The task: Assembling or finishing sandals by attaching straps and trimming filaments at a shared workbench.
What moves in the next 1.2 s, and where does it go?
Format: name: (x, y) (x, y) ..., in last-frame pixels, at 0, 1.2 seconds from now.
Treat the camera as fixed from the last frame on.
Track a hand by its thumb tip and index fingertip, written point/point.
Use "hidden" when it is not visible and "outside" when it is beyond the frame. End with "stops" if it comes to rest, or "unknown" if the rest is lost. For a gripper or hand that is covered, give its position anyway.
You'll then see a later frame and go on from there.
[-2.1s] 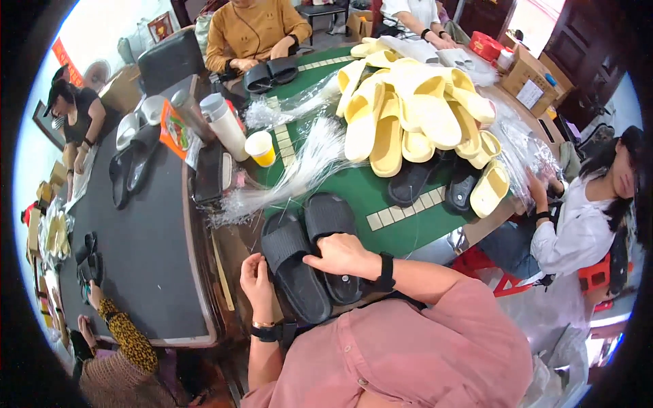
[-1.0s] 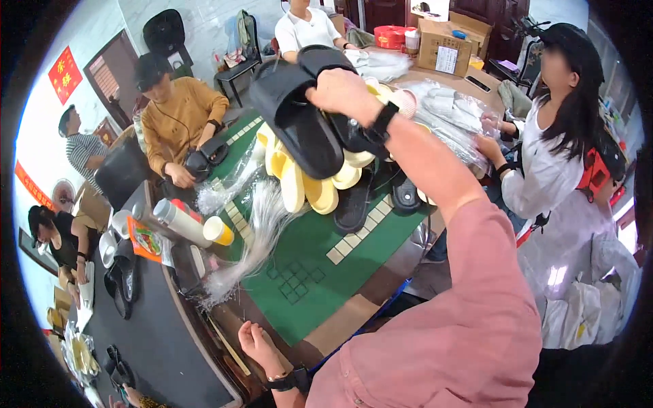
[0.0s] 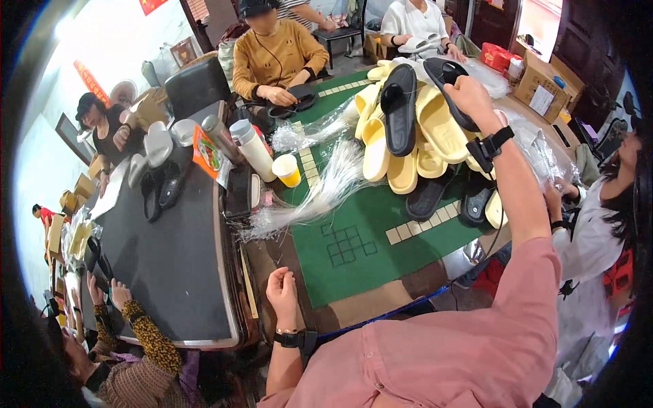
pair of black slide sandals: (424, 104) (411, 110)
thin clear plastic tie filament: (281, 259) (338, 256)
left hand: (288, 273)/(287, 270) (337, 263)/(334, 255)
right hand: (447, 87)/(458, 90) (342, 257)/(337, 249)

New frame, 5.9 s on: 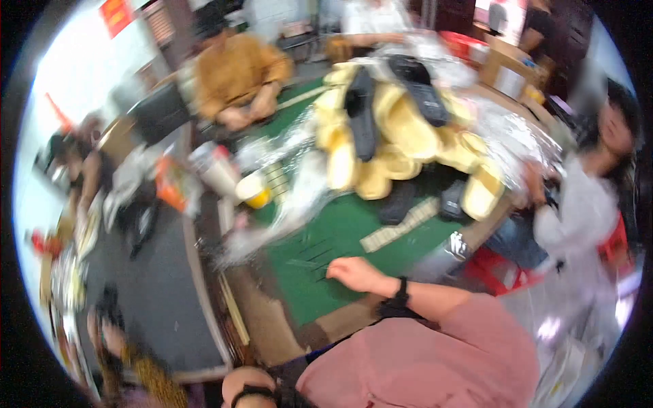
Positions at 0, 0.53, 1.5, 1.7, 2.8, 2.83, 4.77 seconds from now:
thin clear plastic tie filament: (318, 266) (327, 256) (324, 249) (323, 249) (316, 261) (316, 261) (304, 274)
right hand: (322, 278)/(321, 282) (339, 250)/(341, 257) (338, 247)/(339, 253) (337, 250)/(338, 257) (340, 268)/(338, 274) (341, 268)/(338, 274) (331, 278)/(329, 282)

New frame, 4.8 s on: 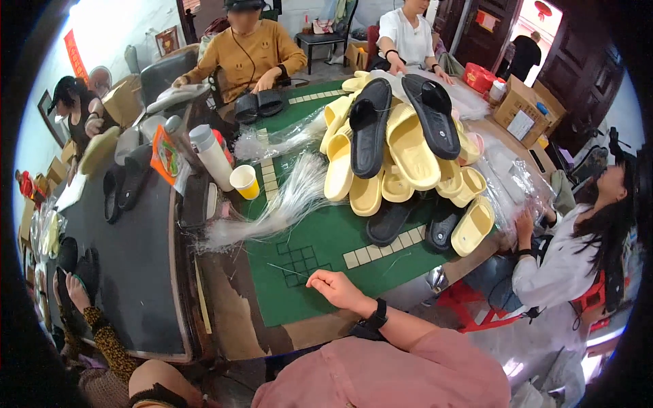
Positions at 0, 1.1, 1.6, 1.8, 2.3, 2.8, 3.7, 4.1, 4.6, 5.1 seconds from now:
pair of black slide sandals: (78, 267) (78, 267) (78, 267) (78, 267) (78, 267) (78, 267) (78, 267) (78, 267) (153, 262) (147, 263)
thin clear plastic tie filament: (287, 270) (289, 271) (287, 271) (288, 271) (299, 262) (301, 258) (305, 255) (303, 257) stops
right hand: (312, 281)/(310, 284) (315, 282)/(312, 285) (314, 282)/(311, 285) (313, 282)/(310, 285) (324, 276)/(322, 281) stops

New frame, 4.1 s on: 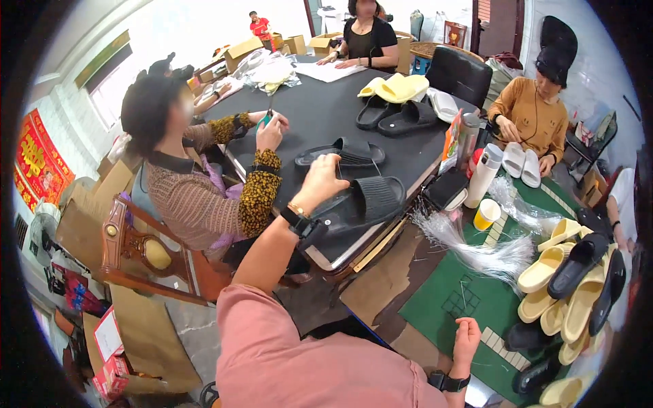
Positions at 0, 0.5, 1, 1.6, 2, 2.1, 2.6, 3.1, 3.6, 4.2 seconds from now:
pair of black slide sandals: (354, 184) (358, 182) (362, 180) (448, 306) (438, 311) (437, 313) stops
thin clear plastic tie filament: (464, 300) (463, 299) (462, 299) (485, 311) (485, 316) (483, 314) (496, 296) hidden hidden hidden
left hand: (347, 185)/(338, 160) (352, 185)/(339, 169) (351, 176)/(343, 171) (430, 287)/(423, 281) (415, 288)/(417, 266) (413, 295)/(415, 273) (413, 302)/(416, 286) (437, 289)/(449, 271) (439, 227)/(439, 225) (441, 230)/(443, 226)
right hand: (464, 321)/(458, 323) (463, 322)/(457, 324) (462, 323)/(456, 324) (477, 323)/(471, 323) (480, 339)/(481, 333) (475, 336)/(478, 330) (488, 316)/(489, 309) (456, 304)/(467, 285) (516, 241)/(527, 229) (479, 170)/(504, 161)

